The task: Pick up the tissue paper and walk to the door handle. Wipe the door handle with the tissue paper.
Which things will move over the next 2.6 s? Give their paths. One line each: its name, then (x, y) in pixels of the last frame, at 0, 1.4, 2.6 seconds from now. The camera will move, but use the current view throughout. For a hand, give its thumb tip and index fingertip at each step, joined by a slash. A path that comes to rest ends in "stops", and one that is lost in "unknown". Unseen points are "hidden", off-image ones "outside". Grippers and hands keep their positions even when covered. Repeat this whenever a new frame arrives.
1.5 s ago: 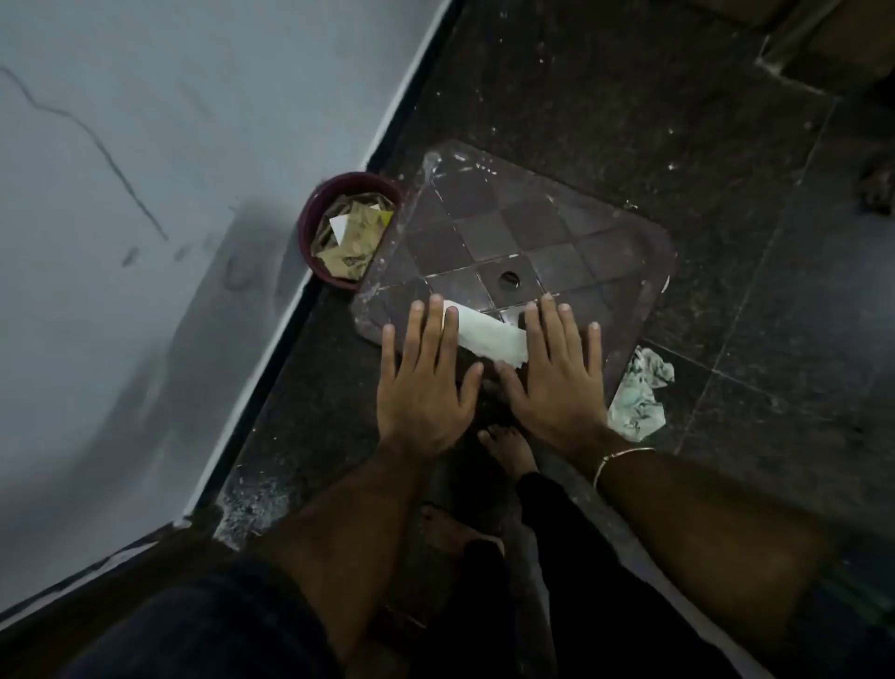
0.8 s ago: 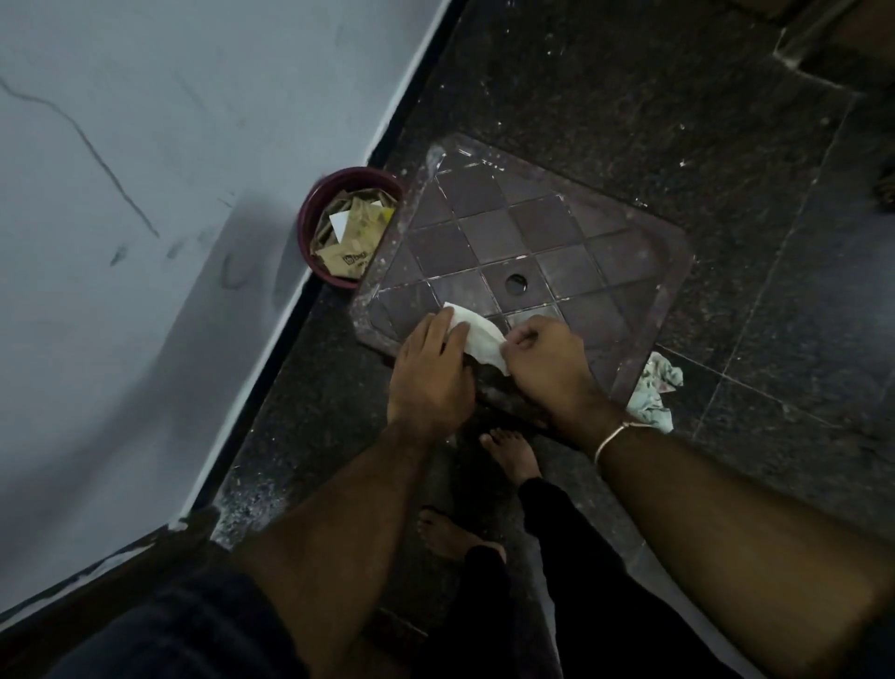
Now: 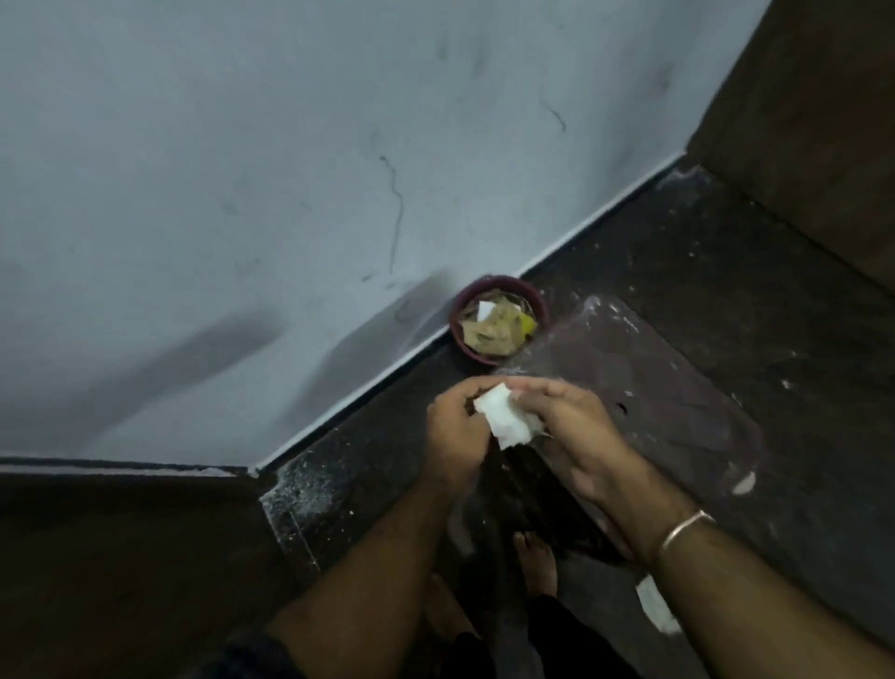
white folded tissue paper: (503, 416) outside outside
left hand: (499, 414)/(513, 385) outside outside
right hand: (510, 402)/(500, 389) outside outside

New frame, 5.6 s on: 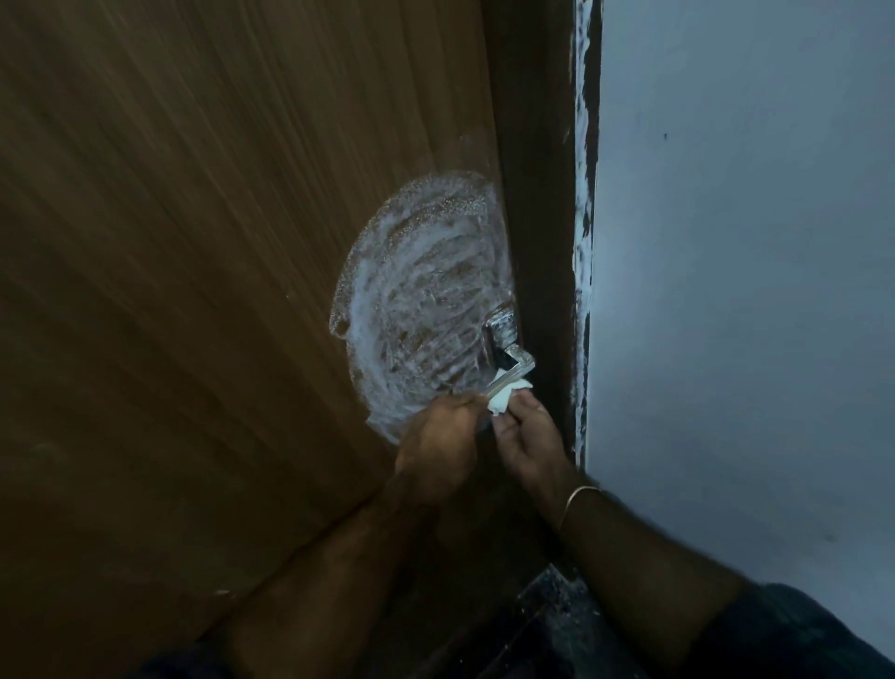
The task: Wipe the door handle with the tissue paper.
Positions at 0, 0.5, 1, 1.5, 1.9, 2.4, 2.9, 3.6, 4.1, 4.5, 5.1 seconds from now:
white folded tissue paper: hidden (520, 379) (521, 379) (513, 379) (514, 367) (515, 352) (489, 409) (500, 394) (509, 382) (516, 373) (527, 358)

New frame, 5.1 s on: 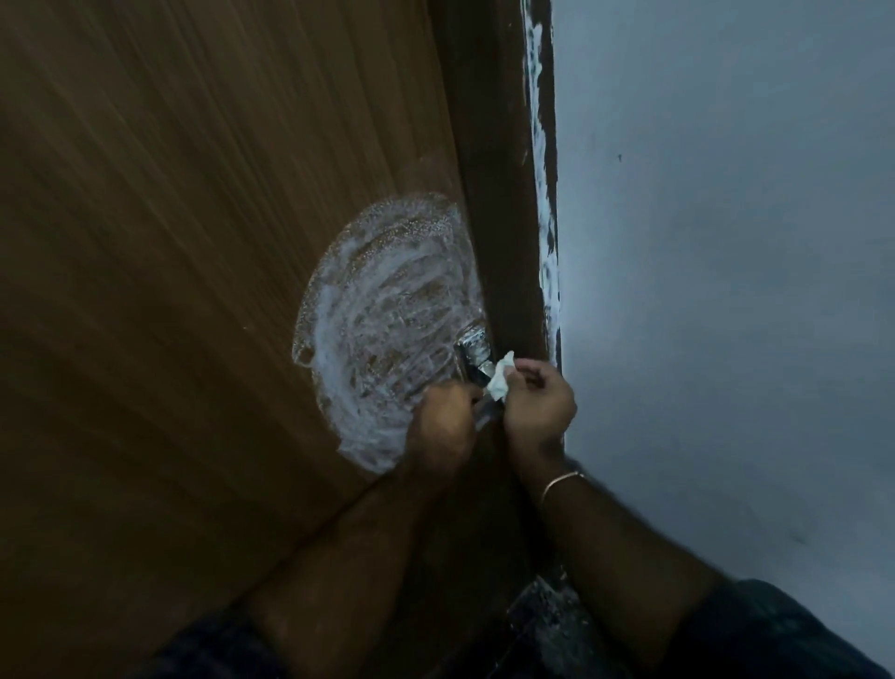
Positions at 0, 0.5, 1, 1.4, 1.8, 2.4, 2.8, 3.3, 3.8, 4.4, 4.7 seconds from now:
white folded tissue paper: (501, 375) (481, 365) (484, 371) (487, 361) (505, 391) (494, 411) (479, 387) stops
left hand: (488, 405)/(485, 395) (479, 401)/(477, 391) (482, 408)/(482, 395) (488, 406)/(485, 399) (478, 412)/(481, 398) (476, 414)/(480, 400) (479, 407)/(484, 405) (469, 409)/(482, 405) (472, 407)/(481, 392) (460, 422)/(467, 397) (457, 418)/(464, 397)
right hand: (513, 372)/(513, 362) (489, 378)/(481, 371) (505, 392)/(486, 347) (494, 397)/(483, 355) (506, 400)/(500, 392) (505, 402)/(493, 404) (471, 414)/(457, 415) (452, 428)/(460, 403) (439, 442)/(452, 404) (464, 443)/(470, 399) (453, 455)/(468, 409)

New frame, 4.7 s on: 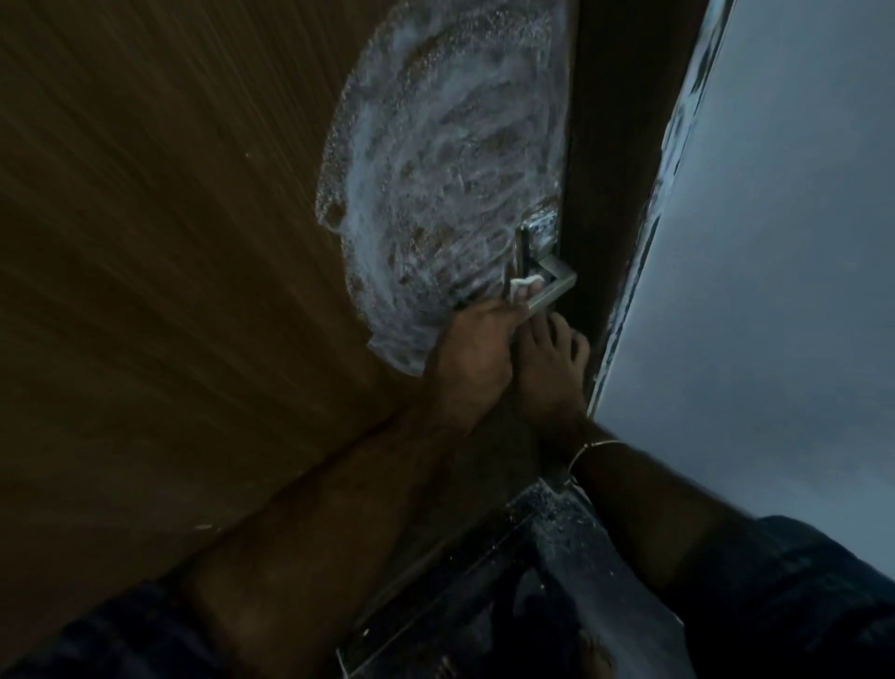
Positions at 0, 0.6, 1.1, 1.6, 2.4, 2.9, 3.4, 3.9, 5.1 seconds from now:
white folded tissue paper: (526, 286) (535, 296) (544, 306) (562, 249) (543, 205) (534, 247) (544, 241) (525, 228) (518, 259)
left hand: (512, 321)/(520, 298) (507, 323)/(523, 305) (503, 323)/(523, 302) (504, 323)/(524, 297) (501, 322)/(522, 302) (502, 327)/(526, 301) (504, 324)/(526, 299) (500, 327)/(521, 299) (520, 321)/(524, 317)
right hand: (492, 363)/(513, 314) (526, 318)/(540, 278) (542, 306)/(548, 276) (588, 255)/(561, 236) (559, 238)/(542, 221) (553, 251)/(545, 233) (556, 244)/(551, 228) (536, 231)/(528, 221) (531, 250)/(528, 235)

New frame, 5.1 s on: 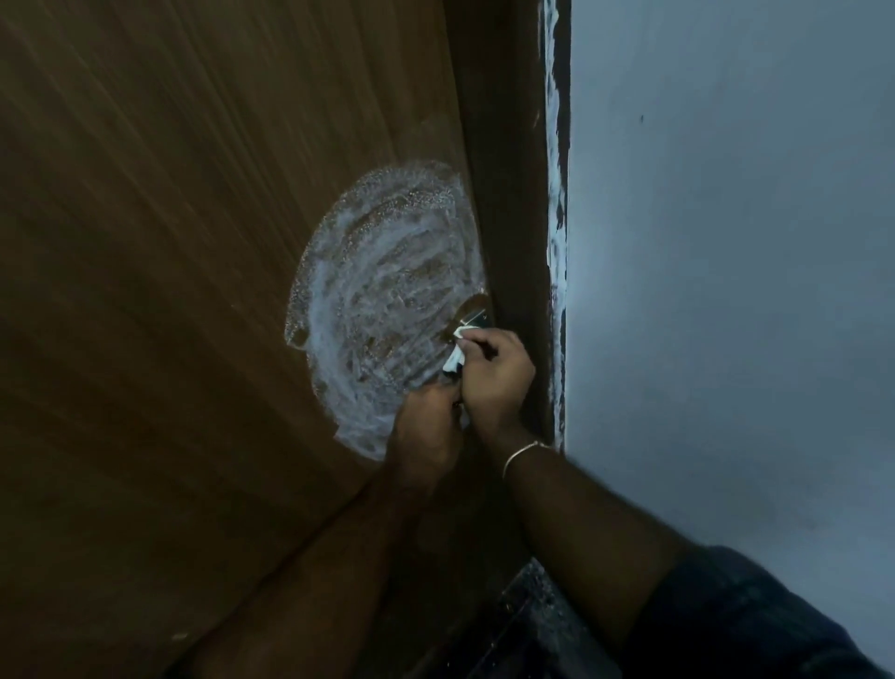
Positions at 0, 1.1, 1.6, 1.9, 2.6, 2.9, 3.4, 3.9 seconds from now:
white folded tissue paper: (459, 350) (484, 400) (473, 386) (487, 392) (493, 382) (473, 302) (465, 311) (476, 308)
left hand: (465, 402)/(469, 398) (489, 384)/(481, 375) (452, 377)/(438, 362) (462, 358)/(484, 381) (455, 378)/(454, 371) (458, 415)/(461, 392) (450, 406)/(461, 391) (447, 404)/(462, 401)
right hand: (468, 342)/(464, 331) (482, 380)/(483, 371) (494, 377)/(491, 361) (484, 380)/(485, 357) (500, 385)/(498, 376) (486, 321)/(478, 308) (475, 335)/(465, 323) (485, 329)/(479, 314)

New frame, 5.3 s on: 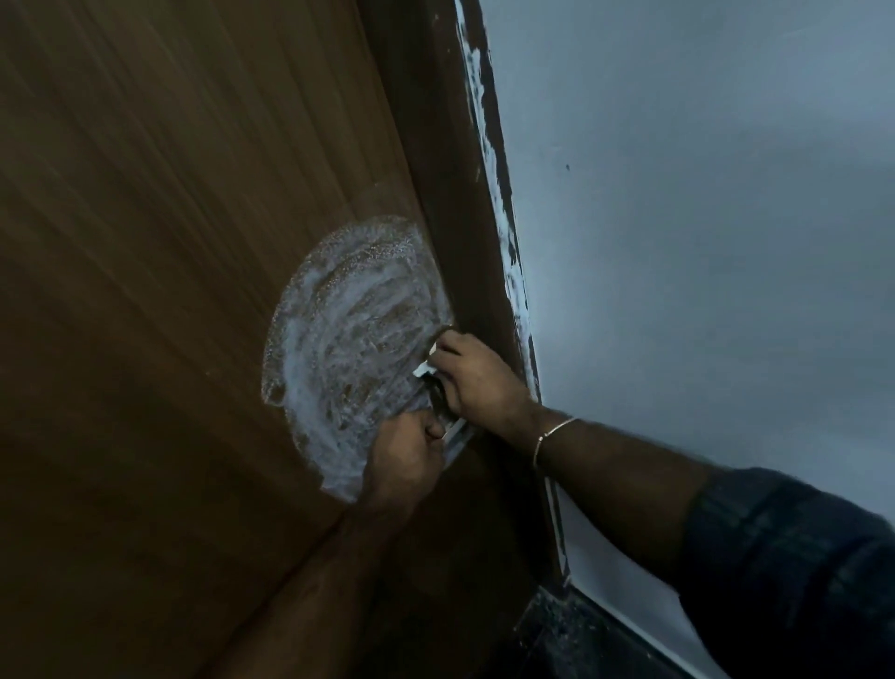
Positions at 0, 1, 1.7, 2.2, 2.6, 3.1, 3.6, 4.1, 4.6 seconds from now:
white folded tissue paper: (427, 364) (470, 378) (462, 341) (456, 392) (448, 419) (462, 436) (449, 411) (448, 416) (484, 407)
right hand: (441, 372)/(437, 369) (477, 371)/(478, 375) (475, 354)/(468, 338) (462, 399)/(454, 385) (450, 429)/(451, 425) (453, 437)/(438, 425) (456, 423)/(457, 417) (452, 422)/(459, 424) (475, 409)/(475, 398)

